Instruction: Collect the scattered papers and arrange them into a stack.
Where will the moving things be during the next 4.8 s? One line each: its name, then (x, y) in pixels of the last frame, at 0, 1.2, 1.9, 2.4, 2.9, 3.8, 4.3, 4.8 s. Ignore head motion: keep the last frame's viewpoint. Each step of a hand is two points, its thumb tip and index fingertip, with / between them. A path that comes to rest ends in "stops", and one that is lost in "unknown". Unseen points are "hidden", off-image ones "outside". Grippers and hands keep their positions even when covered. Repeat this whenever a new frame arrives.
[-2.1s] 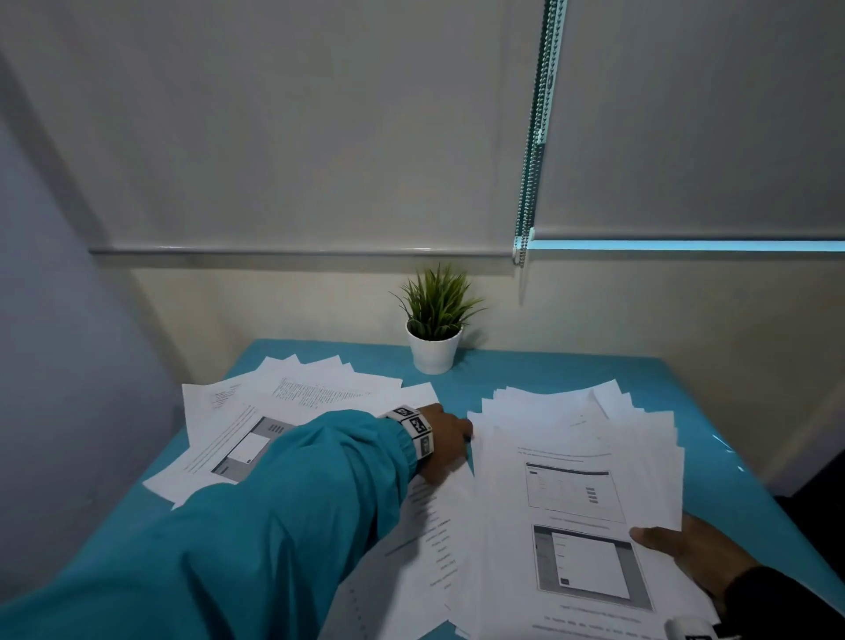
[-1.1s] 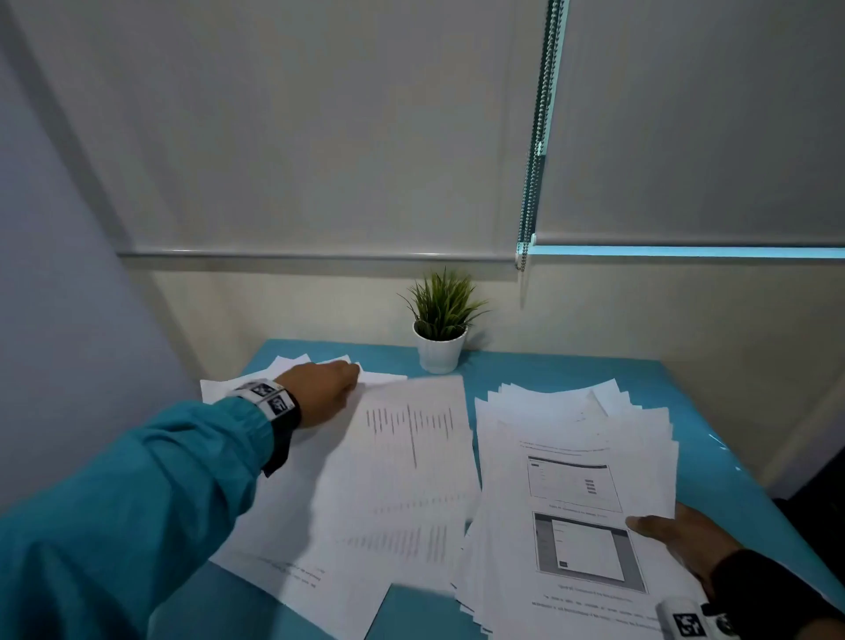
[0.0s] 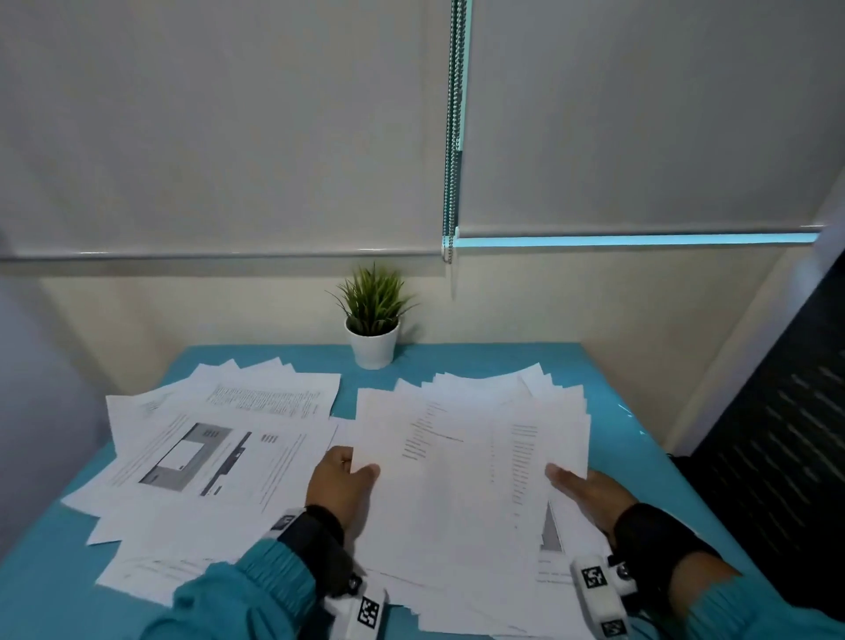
thick stack of printed papers: (495, 495) (524, 498) (496, 489) (494, 479) stops
sheet with gray screenshot and dark bar: (205, 462) (205, 462) (238, 484) (252, 467) (240, 484) (214, 493) (228, 501) (223, 528)
left hand: (375, 468)/(365, 463) (407, 444)/(407, 436) (239, 459)/(275, 402) (252, 462)/(279, 410) (265, 504)/(287, 416) (198, 472)/(165, 455) (219, 464)/(195, 456) (231, 480)/(236, 472)
right hand: (549, 463)/(539, 463) (554, 476)/(548, 464) (526, 485)/(537, 469) (518, 499)/(538, 435) (518, 479)/(542, 442) (534, 486)/(537, 461) (519, 483)/(537, 460) (519, 480)/(538, 455)

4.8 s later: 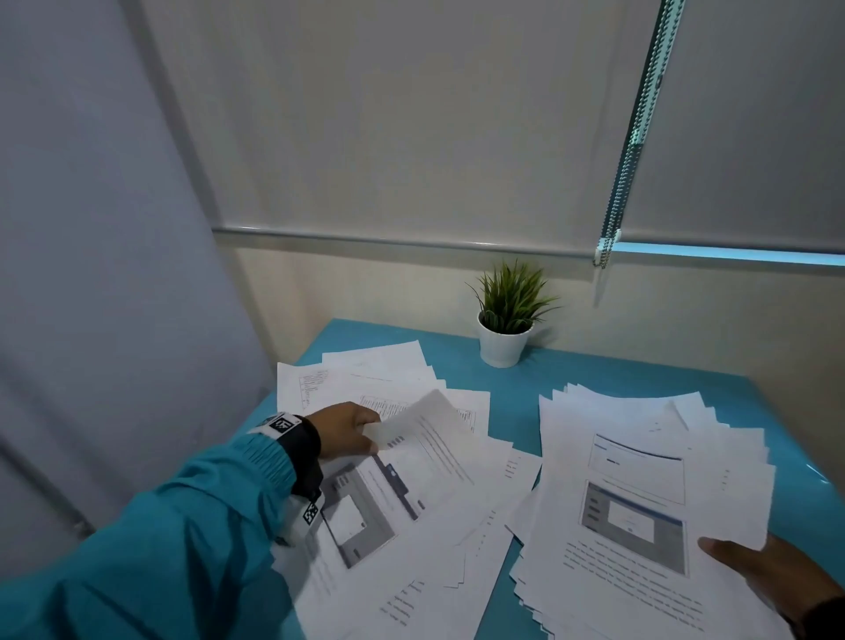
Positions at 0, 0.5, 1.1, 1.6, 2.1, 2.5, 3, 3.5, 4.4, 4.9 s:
thick stack of printed papers: (643, 515) (644, 512) (645, 526) (646, 533) (645, 527) (640, 535) (649, 528) (641, 532) stops
sheet with gray screenshot and dark bar: (376, 495) (427, 440) (418, 335) (396, 479) (399, 473) (422, 410) (625, 532) hidden hidden hidden
sheets with two screenshots: hidden hidden hidden hidden hidden hidden (403, 482) (404, 456) (392, 426) (424, 479)
left hand: (373, 450)/(378, 443) (433, 407)/(436, 383) (384, 311)/(369, 289) (351, 443)/(335, 437) (355, 428)/(351, 427) (371, 360)/(376, 355) (555, 453)/(561, 457) (512, 441)/(488, 411) (352, 398)/(346, 394) (388, 442)/(376, 435)
right hand: (681, 528)/(702, 503) (691, 532)/(707, 512) (691, 533)/(699, 517) (705, 541)/(703, 524) (706, 544)/(704, 527) (702, 534)/(699, 519) (709, 511)/(702, 509) (707, 551)/(695, 517) (691, 528)/(698, 517) (700, 539)/(698, 525)

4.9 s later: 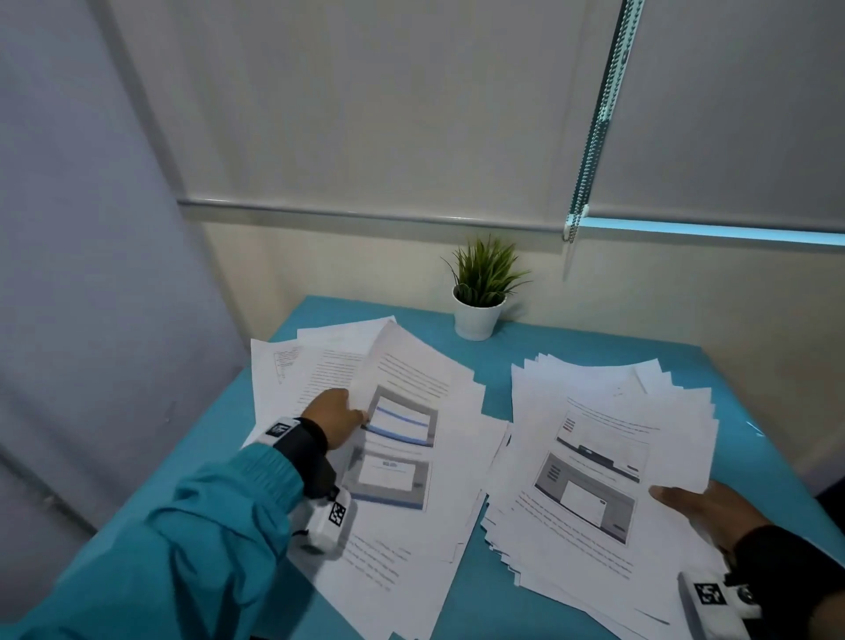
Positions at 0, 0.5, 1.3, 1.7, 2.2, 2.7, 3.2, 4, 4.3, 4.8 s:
thick stack of printed papers: (602, 486) (601, 497) (597, 522) (612, 505) (596, 517) (604, 488) (603, 481) (603, 478) (604, 474) (606, 472)
sheets with two screenshots: (400, 446) (450, 331) (577, 365) (571, 434) (543, 400) hidden hidden hidden hidden hidden
sheets of dense text: (317, 383) (317, 383) (317, 383) (317, 383) (317, 383) (317, 383) (378, 449) (359, 421) (359, 423) (381, 436)
left hand: (364, 411)/(352, 406) (399, 328)/(396, 315) (516, 351)/(512, 334) (512, 398)/(518, 408) (481, 371)/(488, 380) (527, 417)/(469, 380) (398, 458)/(341, 407) (313, 413)/(296, 413) (315, 425)/(296, 413) (339, 409)/(338, 407)
right hand: (649, 484)/(649, 475) (660, 489)/(649, 473) (641, 482)/(646, 474) (641, 480)/(646, 468) (651, 481)/(649, 468) (642, 480)/(651, 471) (642, 476)/(648, 470) (633, 476)/(651, 467) (631, 484)/(655, 471) (641, 490)/(656, 465)

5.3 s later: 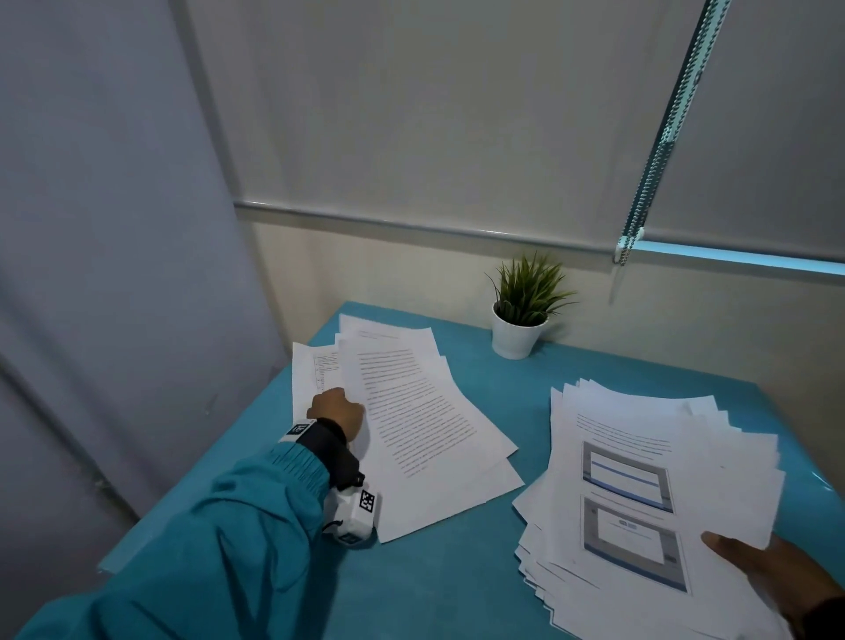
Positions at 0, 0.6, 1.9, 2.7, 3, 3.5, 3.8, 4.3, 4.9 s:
thick stack of printed papers: (651, 512) (649, 514) (639, 528) (644, 509) (644, 509) (639, 518) (618, 524) (562, 523) (561, 528)
sheets of dense text: (412, 422) (424, 401) hidden hidden hidden hidden hidden hidden hidden
sheets with printed tables: (323, 369) (323, 369) (383, 409) (381, 412) (384, 412) (398, 407) (388, 405) (385, 368) hidden
left hand: (358, 407)/(350, 406) (365, 377)/(364, 349) (480, 419)/(448, 397) (335, 408)/(312, 401) (330, 407)/(331, 389) (368, 408)/(333, 390) (362, 413)/(316, 376) (362, 365)/(358, 361) (503, 453)/(475, 453)
right hand: (689, 526)/(706, 521) (710, 540)/(708, 521) (696, 531)/(695, 516) (700, 532)/(707, 514) (709, 536)/(710, 513) (693, 531)/(696, 512) (698, 536)/(683, 518) (643, 532)/(624, 503) (631, 507)/(646, 512)

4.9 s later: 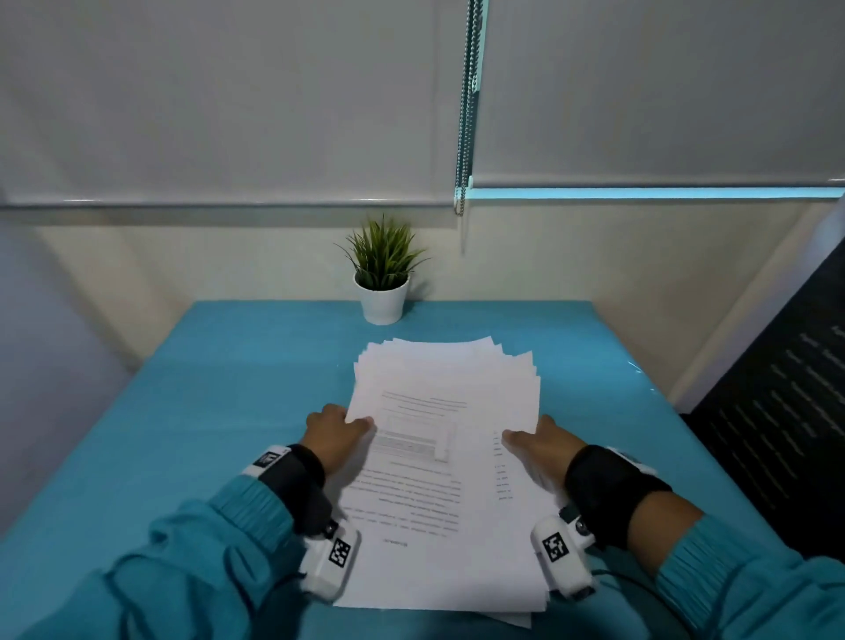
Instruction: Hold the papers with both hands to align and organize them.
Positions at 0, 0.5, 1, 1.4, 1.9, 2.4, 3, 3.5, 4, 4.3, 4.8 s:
thick stack of printed papers: (442, 468) (436, 466) (416, 271) (444, 322) (446, 342) (435, 315) (438, 338) (441, 344) (438, 359) (413, 370) (412, 392)
left hand: (376, 417)/(354, 425) (391, 447)/(391, 436) (363, 331)/(336, 297) (389, 353)/(345, 302) (377, 337)/(334, 284) (376, 318)/(333, 271) (373, 339)/(344, 298) (385, 376)/(370, 329) (374, 362)/(372, 329) (374, 365)/(373, 321) (372, 367)/(378, 337)
right hand: (497, 431)/(515, 431) (482, 460)/(479, 426) (490, 337)/(490, 311) (501, 354)/(506, 316) (519, 339)/(515, 301) (498, 328)/(509, 286) (509, 327)/(518, 273) (509, 341)/(507, 286) (503, 211)/(555, 70) (405, 321)/(433, 199) (338, 357)/(320, 217)

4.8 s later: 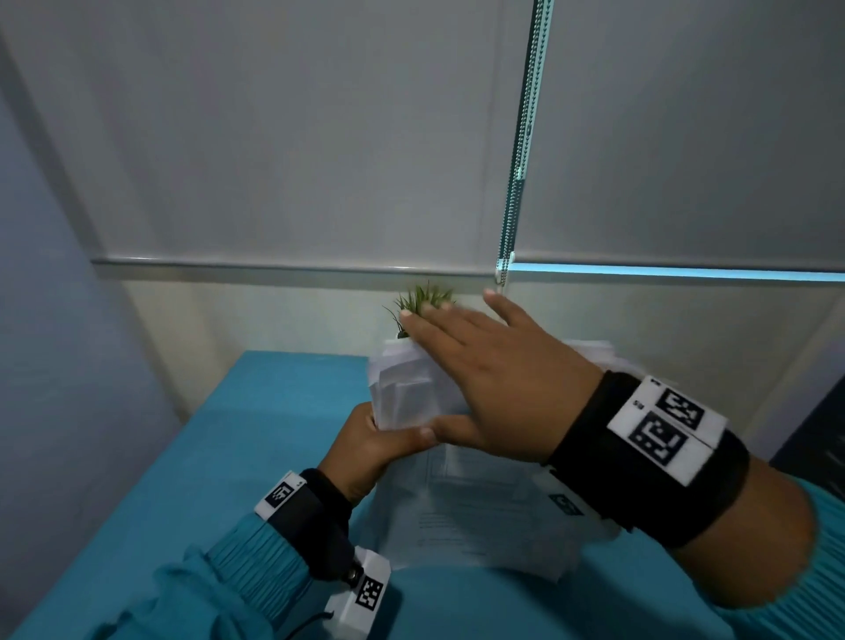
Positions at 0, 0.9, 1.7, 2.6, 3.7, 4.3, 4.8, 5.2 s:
thick stack of printed papers: (478, 462) (488, 451) (479, 426) (483, 432) (486, 446) (494, 447) (485, 450) (487, 454)
left hand: (437, 434)/(440, 404) (433, 419)/(431, 405) (450, 441)/(427, 406) (426, 395)/(377, 346) (408, 341)/(390, 321) (437, 417)/(416, 378) (449, 393)/(377, 304) (441, 375)/(425, 333)
right hand: (415, 425)/(406, 299) (582, 419)/(576, 392) (521, 438)/(526, 409) (533, 443)/(537, 404) (546, 430)/(534, 394) (537, 439)/(539, 407) (547, 446)/(547, 396) (537, 436)/(537, 395)

